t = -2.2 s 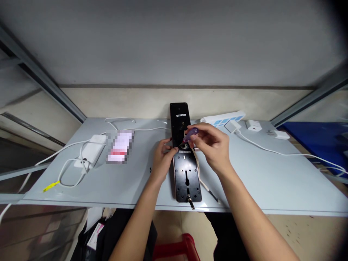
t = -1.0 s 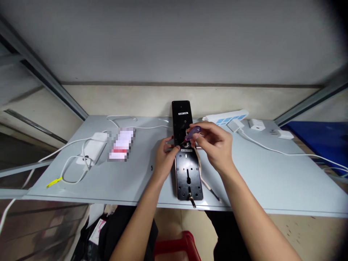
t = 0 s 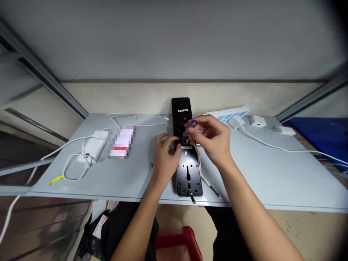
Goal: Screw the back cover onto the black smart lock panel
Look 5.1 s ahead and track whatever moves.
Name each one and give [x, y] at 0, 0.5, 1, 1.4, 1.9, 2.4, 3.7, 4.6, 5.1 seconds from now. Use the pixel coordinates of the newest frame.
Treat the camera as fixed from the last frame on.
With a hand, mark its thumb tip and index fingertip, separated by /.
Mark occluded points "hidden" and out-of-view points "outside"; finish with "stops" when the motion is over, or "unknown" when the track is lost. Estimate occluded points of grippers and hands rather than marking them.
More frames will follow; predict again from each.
right hand: [186, 129]/[191, 126] [186, 125]/[190, 116] [185, 127]/[189, 121] [184, 126]/[198, 126] [191, 127]/[187, 120] [191, 130]/[187, 124] [192, 129]/[188, 123] [193, 128]/[188, 121] [181, 133]/[180, 131]

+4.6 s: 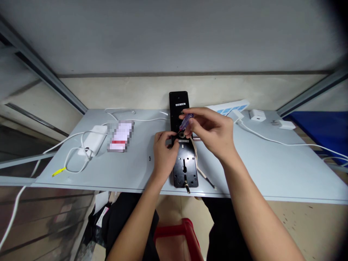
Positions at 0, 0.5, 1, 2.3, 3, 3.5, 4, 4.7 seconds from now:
right hand: [187, 119]/[183, 113] [176, 125]/[175, 123] [175, 120]/[178, 125] [182, 128]/[187, 124] [186, 127]/[185, 128] [191, 124]/[190, 131] [183, 128]/[189, 130] [185, 127]/[191, 130]

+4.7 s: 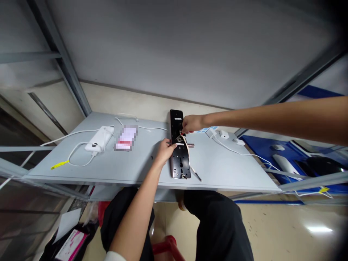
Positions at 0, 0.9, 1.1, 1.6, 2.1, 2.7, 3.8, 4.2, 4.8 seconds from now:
purple and red screwdriver: [183, 131] [182, 132] [183, 134] [195, 143] [166, 157] [166, 156] [179, 153] [180, 152] [184, 151]
small black screw: hidden hidden hidden hidden [152, 157] [152, 157] [162, 152] [164, 153] [170, 154]
left hand: [178, 144]/[173, 144] [177, 145]/[172, 144] [177, 144]/[173, 144] [174, 141]/[170, 142] [147, 157]/[152, 153] [149, 156]/[153, 156] [162, 155]/[162, 154] [163, 156]/[164, 155] [166, 156]/[168, 156]
right hand: [183, 133]/[188, 135] [183, 133]/[185, 134] [184, 135]/[187, 135] [196, 144]/[198, 145] [167, 157]/[166, 157] [164, 157]/[163, 157] [179, 152]/[178, 152] [179, 152]/[179, 152] [186, 151]/[186, 147]

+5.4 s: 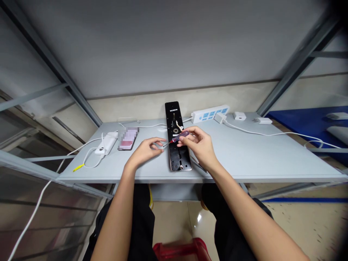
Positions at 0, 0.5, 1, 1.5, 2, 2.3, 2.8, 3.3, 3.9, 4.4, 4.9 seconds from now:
purple and red screwdriver: [177, 138] [201, 114] [193, 111] [185, 115] stops
small black screw: [162, 148] [184, 127] [183, 124] [180, 128] hidden hidden hidden hidden hidden hidden hidden
left hand: [163, 151]/[166, 143] [171, 136]/[177, 128] [180, 134]/[179, 133] [176, 135]/[178, 129] [177, 136]/[179, 129] stops
right hand: [178, 137]/[183, 133] [207, 110]/[208, 107] [196, 103]/[197, 102] [185, 111]/[185, 108] [185, 112]/[185, 109] [184, 113]/[185, 110] [184, 112]/[184, 110] [182, 114]/[184, 110] [182, 114]/[184, 111] [181, 114]/[185, 112] [181, 111]/[191, 110]

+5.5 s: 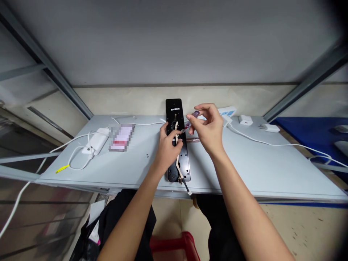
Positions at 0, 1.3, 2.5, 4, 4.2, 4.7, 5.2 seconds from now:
purple and red screwdriver: [191, 121] [185, 126] [185, 125] [187, 125] [188, 125] [183, 129] [185, 127]
left hand: [178, 140]/[183, 134] [178, 141]/[183, 133] [177, 141]/[183, 132] [180, 140]/[177, 135] stops
right hand: [186, 114]/[197, 113] [182, 114]/[190, 118] [181, 112]/[187, 111] [187, 125]/[191, 128] [187, 125]/[193, 126] [188, 122]/[190, 127] [187, 128]/[189, 131]

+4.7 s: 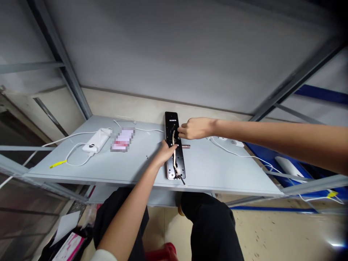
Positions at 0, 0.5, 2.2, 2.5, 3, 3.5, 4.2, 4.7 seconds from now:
purple and red screwdriver: [181, 136] [183, 135] [159, 154] [177, 142] [190, 152] stops
small black screw: hidden hidden [147, 158] [161, 140] [174, 149] [171, 148] [171, 153] [172, 154]
left hand: [178, 144]/[173, 140] [176, 145]/[171, 141] [175, 155]/[175, 146] [168, 156]/[167, 147] [163, 154]/[166, 147] [169, 149]/[171, 149] [167, 153]/[171, 154] [168, 154]/[170, 156]
right hand: [186, 130]/[186, 135] [184, 136]/[185, 137] [161, 155]/[160, 155] [177, 144]/[175, 145] [190, 153]/[189, 155] [188, 156]/[187, 157] [188, 158]/[186, 156] [191, 156]/[193, 152]

